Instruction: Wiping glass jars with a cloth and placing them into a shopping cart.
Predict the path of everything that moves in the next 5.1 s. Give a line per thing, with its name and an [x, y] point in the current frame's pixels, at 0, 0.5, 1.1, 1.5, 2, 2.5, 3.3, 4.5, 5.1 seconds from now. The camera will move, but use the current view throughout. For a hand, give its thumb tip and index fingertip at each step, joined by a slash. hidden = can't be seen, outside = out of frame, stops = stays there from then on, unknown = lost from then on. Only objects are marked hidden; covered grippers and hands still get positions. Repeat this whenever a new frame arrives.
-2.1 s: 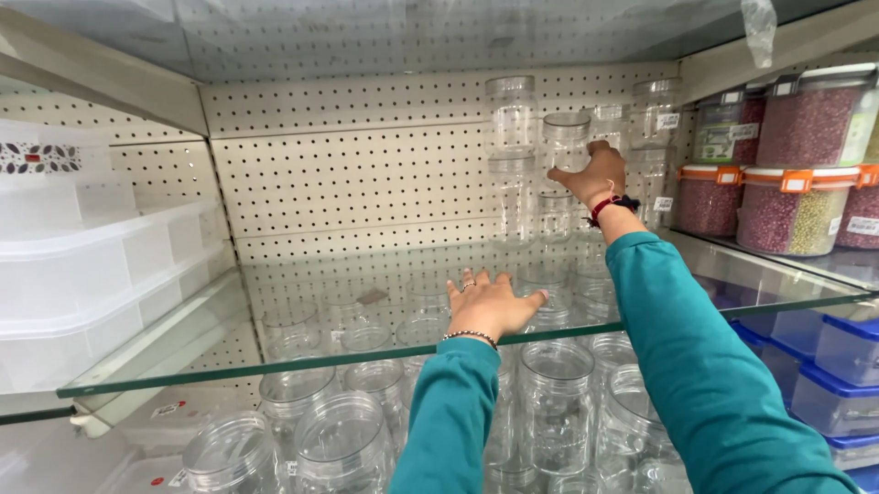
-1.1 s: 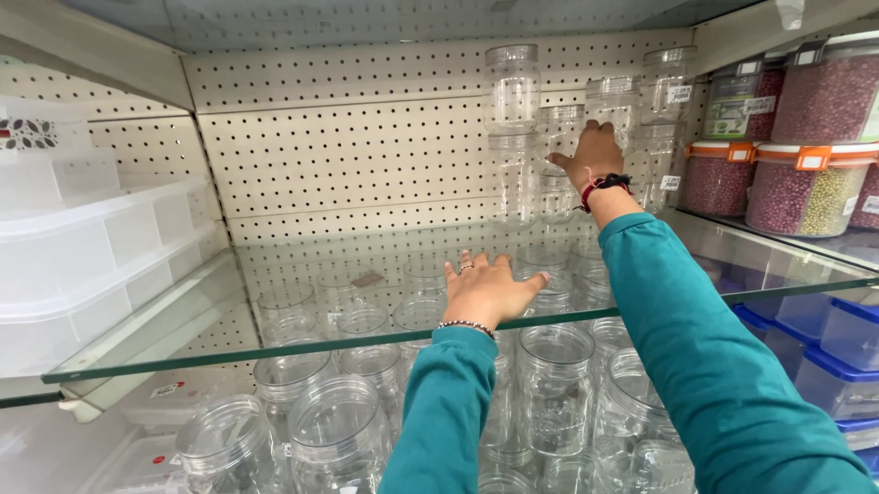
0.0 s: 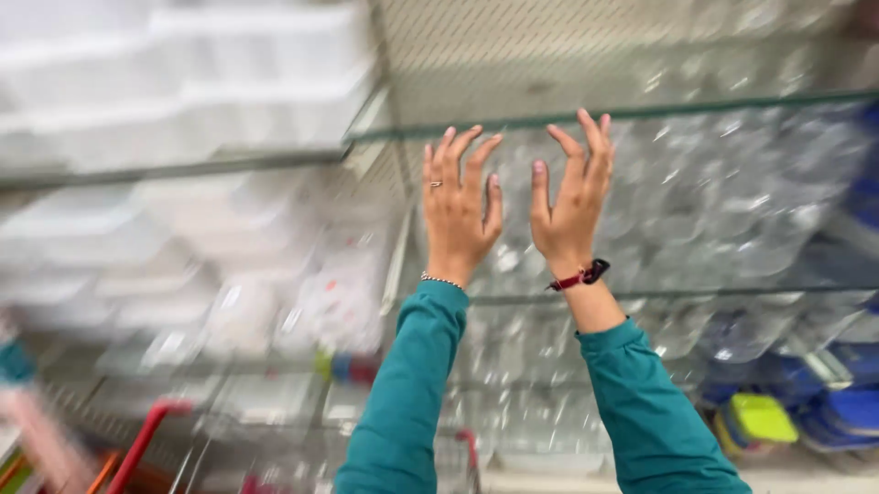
dark patterned cloth: hidden outside outside outside [411, 439] [400, 420] [405, 411] [419, 425] [419, 406]
small clear lidded jar: hidden hidden [390, 460] [395, 456] [393, 462] [381, 428] [399, 461] [410, 408] [400, 401]
left hand: [489, 176]/[492, 136] [354, 416]/[349, 393] [407, 462]/[373, 449] [412, 462]/[376, 447] [363, 444]/[385, 450] [363, 416]/[366, 411] [377, 458]/[395, 427] [379, 388]/[390, 394] [390, 381]/[386, 379]
right hand: [537, 161]/[551, 126] [403, 450]/[408, 423] outside outside [421, 432]/[426, 423] [411, 410]/[422, 386] [413, 404]/[421, 388] [438, 393]/[437, 391] [428, 398]/[447, 388]

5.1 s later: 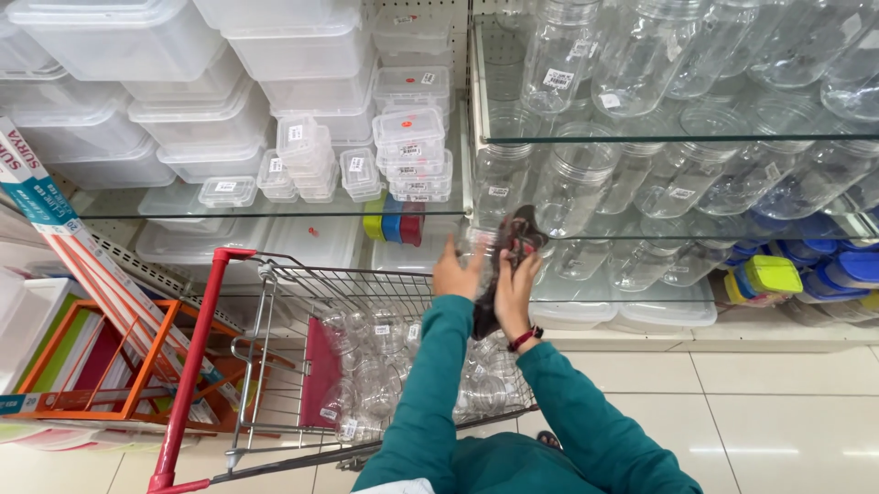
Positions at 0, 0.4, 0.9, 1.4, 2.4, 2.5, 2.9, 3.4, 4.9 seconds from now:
dark patterned cloth: [508, 258] [502, 265] [489, 261] [497, 290] [488, 221] [486, 219] [473, 239] [484, 266] [470, 261]
small clear lidded jar: [477, 255] [477, 258] [461, 246] [475, 244] [483, 264] [477, 259] [463, 271] [461, 280] [453, 281]
left hand: [475, 234]/[457, 235] [468, 244]/[456, 242] [444, 242]/[447, 233] [502, 263]/[469, 234] [499, 286]/[471, 238] [493, 281]/[463, 235] [478, 295]/[447, 250] [481, 300]/[453, 254] [466, 292]/[427, 253]
right hand: [508, 253]/[521, 245] [509, 243]/[509, 234] [507, 232]/[498, 226] [526, 244]/[491, 253] [500, 237]/[511, 219] [500, 242]/[511, 226] [480, 255]/[498, 234] [493, 281]/[504, 245] [476, 276]/[472, 253]

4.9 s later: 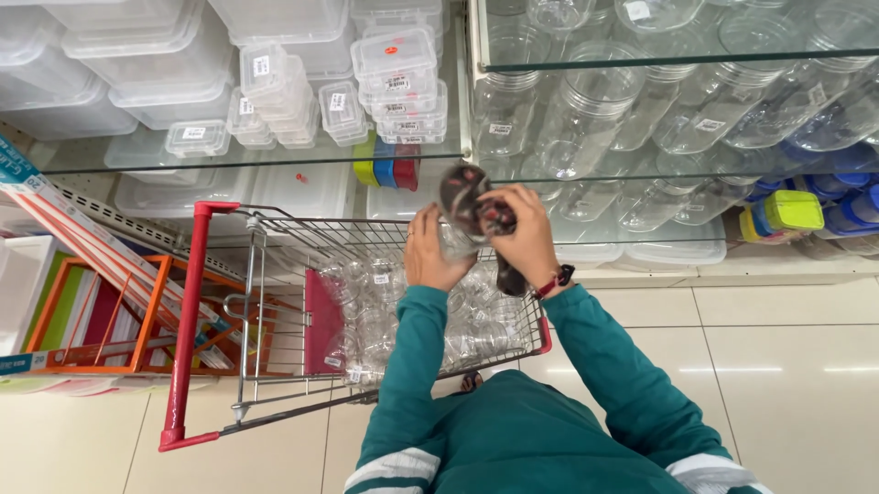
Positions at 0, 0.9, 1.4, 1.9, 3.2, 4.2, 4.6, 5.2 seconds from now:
dark patterned cloth: [477, 209] [510, 303] [510, 303] [510, 303] [510, 303] [510, 303] [510, 303] [487, 307]
small clear lidded jar: [459, 233] [599, 85] outside outside outside outside hidden hidden
left hand: [473, 244]/[429, 204] [553, 90]/[536, 51] outside outside outside outside [485, 136]/[494, 95] [473, 341]/[438, 321]
right hand: [484, 229]/[479, 203] [570, 153]/[634, 57] outside outside outside outside [534, 142]/[547, 107] [472, 329]/[469, 289]

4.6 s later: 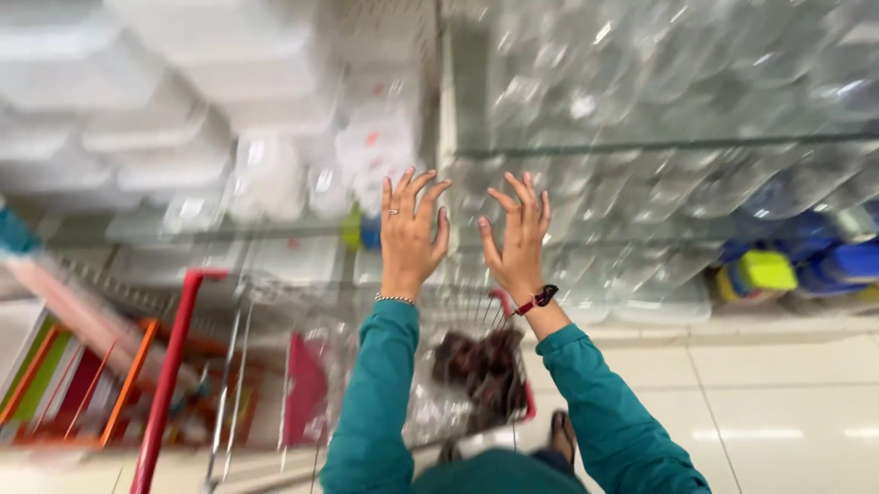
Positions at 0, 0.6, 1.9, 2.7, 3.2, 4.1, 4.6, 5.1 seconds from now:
dark patterned cloth: [481, 370] [466, 362] [413, 313] [453, 303] [452, 305] [436, 318] [467, 335] [480, 333]
small clear lidded jar: hidden [428, 393] [424, 339] [431, 325] [427, 317] [418, 313] [436, 295] [448, 310]
left hand: [441, 212]/[445, 180] [448, 397]/[416, 377] [453, 355]/[430, 311] [451, 348]/[414, 301] [453, 345]/[411, 296] [420, 308]/[410, 290] [413, 303]/[409, 277] [425, 312]/[448, 290]
right hand: [483, 217]/[492, 189] [449, 385]/[446, 345] [423, 333]/[421, 295] [449, 311]/[462, 295] [452, 319]/[448, 296] [424, 358]/[438, 306] [478, 298]/[475, 293] [491, 294]/[483, 294]

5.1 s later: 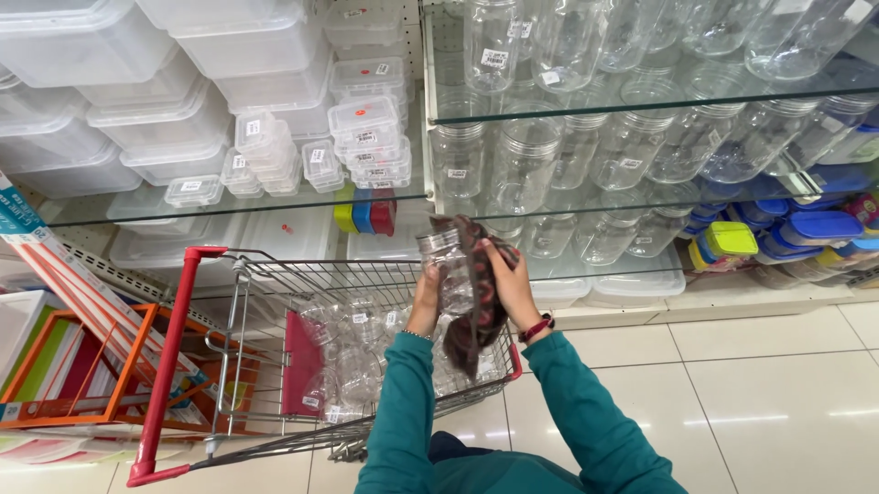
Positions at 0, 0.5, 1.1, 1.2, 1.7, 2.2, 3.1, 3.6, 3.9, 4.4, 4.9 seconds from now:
dark patterned cloth: [478, 285] [472, 267] [479, 309] [481, 304] [471, 325] [426, 294] stops
small clear lidded jar: [448, 266] [442, 252] [447, 255] [441, 253] [431, 255] [421, 252] outside outside outside outside outside
left hand: [427, 264]/[446, 251] [456, 253]/[441, 249] [468, 272]/[436, 243] [480, 269]/[438, 238] [463, 273]/[416, 243] [444, 271]/[406, 243] outside outside outside outside outside
right hand: [486, 246]/[479, 250] [468, 257]/[479, 228] [504, 263]/[493, 261] [501, 265]/[489, 266] [488, 276]/[479, 281] [447, 289]/[453, 249] outside outside outside outside outside

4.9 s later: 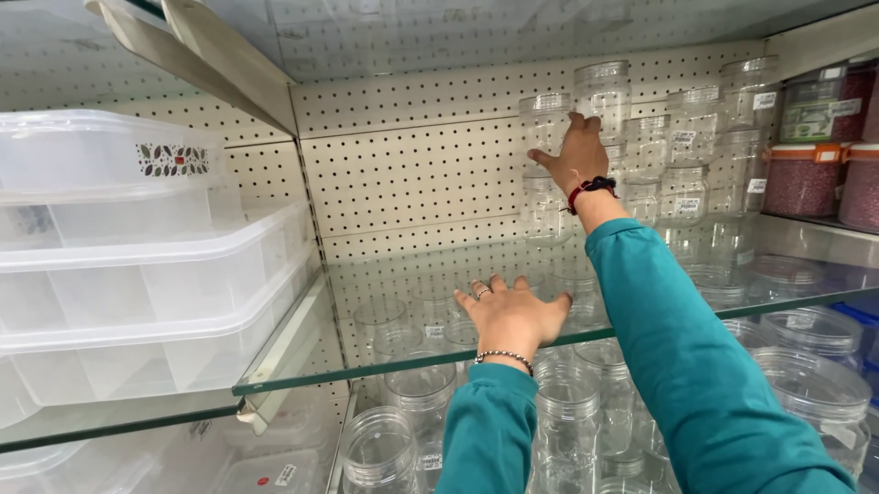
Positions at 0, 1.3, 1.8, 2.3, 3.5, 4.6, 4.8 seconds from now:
left hand: [565, 299]/[517, 282] outside outside outside outside outside outside
right hand: [530, 157]/[575, 114] outside outside outside outside outside outside

